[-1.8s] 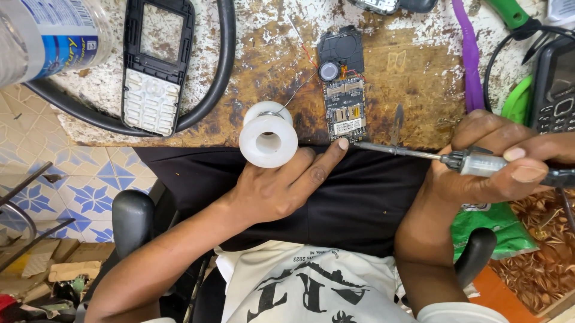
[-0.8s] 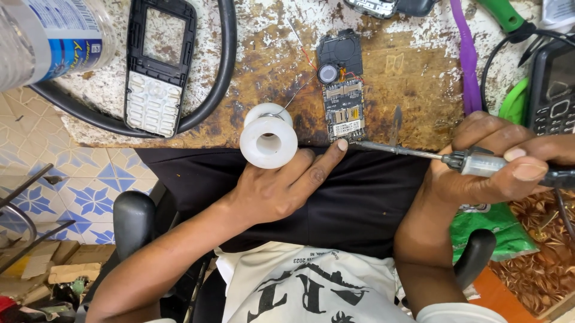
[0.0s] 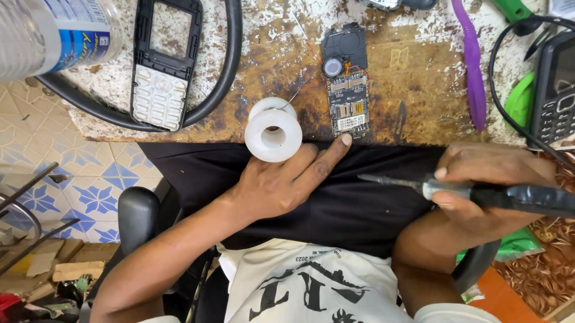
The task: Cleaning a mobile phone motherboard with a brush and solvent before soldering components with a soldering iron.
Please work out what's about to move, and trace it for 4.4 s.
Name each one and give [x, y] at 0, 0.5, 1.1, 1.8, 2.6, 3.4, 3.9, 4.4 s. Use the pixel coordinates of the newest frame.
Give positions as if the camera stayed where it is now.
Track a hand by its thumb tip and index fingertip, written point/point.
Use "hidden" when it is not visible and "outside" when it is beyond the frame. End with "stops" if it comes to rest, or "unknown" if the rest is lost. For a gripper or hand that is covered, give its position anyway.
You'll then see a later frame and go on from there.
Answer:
soldering iron: [463, 191] [465, 186] [490, 206] [452, 206] [434, 226] [429, 223] stops
right hand: [439, 188]/[450, 170] [491, 207]/[487, 172] [497, 211]/[511, 212] [452, 212]/[469, 214] [431, 242]/[440, 232] [423, 240]/[433, 228] stops

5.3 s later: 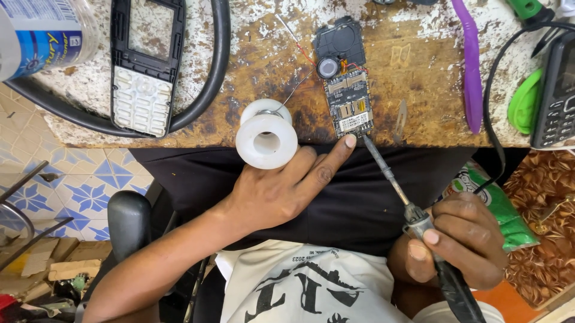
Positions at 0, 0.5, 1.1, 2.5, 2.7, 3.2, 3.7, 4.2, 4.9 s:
soldering iron: [422, 227] [423, 226] [423, 226] [420, 229] [419, 229] [422, 228] [423, 228] [425, 229] [462, 273]
right hand: [416, 247]/[423, 233] [418, 244]/[425, 233] [417, 244]/[424, 232] [416, 244]/[424, 234] [414, 246]/[423, 235] [418, 246]/[423, 232] [420, 245]/[425, 234] [419, 247]/[427, 236] [467, 293]/[484, 288]

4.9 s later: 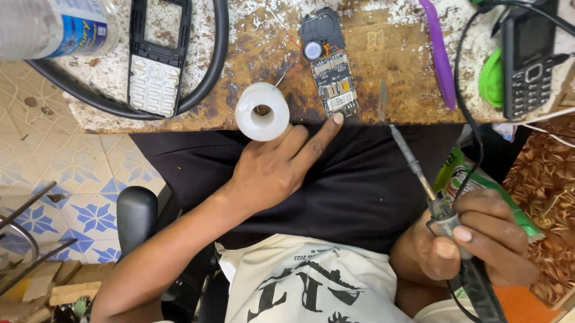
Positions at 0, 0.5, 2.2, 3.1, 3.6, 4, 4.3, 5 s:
soldering iron: [445, 224] outside hidden hidden hidden hidden hidden hidden
small metal blade: [383, 99] [383, 99] [383, 99] [364, 115] [356, 122] [353, 121] hidden hidden
left hand: [295, 137]/[335, 117] [303, 143]/[337, 123] [315, 150]/[331, 126] [297, 136]/[336, 123] [298, 147]/[333, 125] [295, 139]/[333, 121] [294, 144]/[334, 125] [292, 145]/[332, 124]
right hand: [450, 240]/[466, 238] outside [477, 158]/[450, 144] [375, 124]/[379, 111] [368, 114]/[362, 113] [364, 114]/[360, 115] [366, 115]/[359, 118] [360, 111]/[353, 109]

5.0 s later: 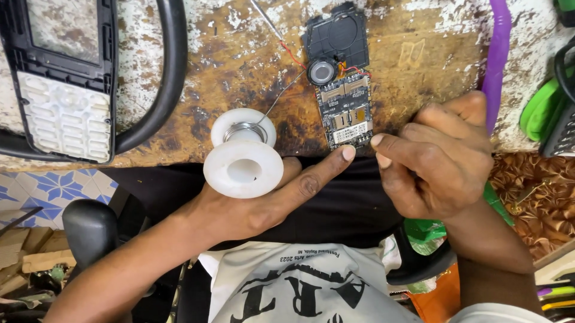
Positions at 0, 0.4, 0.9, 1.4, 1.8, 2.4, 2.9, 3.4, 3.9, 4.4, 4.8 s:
right hand: [386, 155]/[373, 142] [387, 162]/[372, 142] [388, 160]/[378, 146] [389, 162]/[376, 147] [389, 161]/[376, 147] [385, 167]/[373, 146] [386, 165]/[374, 146] [383, 152]/[376, 147] [373, 146]/[379, 147] [371, 149]/[375, 145] [369, 141]/[371, 144]

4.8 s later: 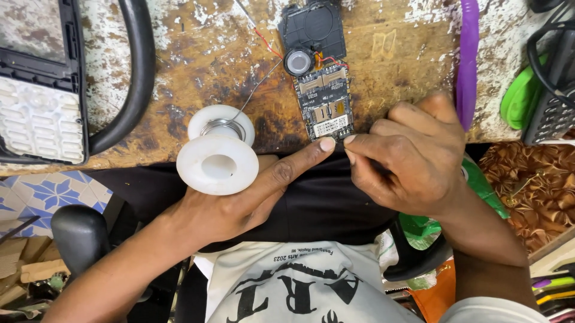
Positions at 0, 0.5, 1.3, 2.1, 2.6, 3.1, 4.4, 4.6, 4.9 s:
phone motherboard: [319, 75] [320, 74] [320, 74] [321, 74] [323, 73] [322, 73] [325, 74] [324, 73] [332, 72]
right hand: [352, 136]/[355, 139] [353, 133]/[349, 139] [357, 153]/[352, 141] [351, 151]/[350, 143] [359, 155]/[354, 143] [351, 138]/[350, 137] [352, 139]/[348, 139] stops

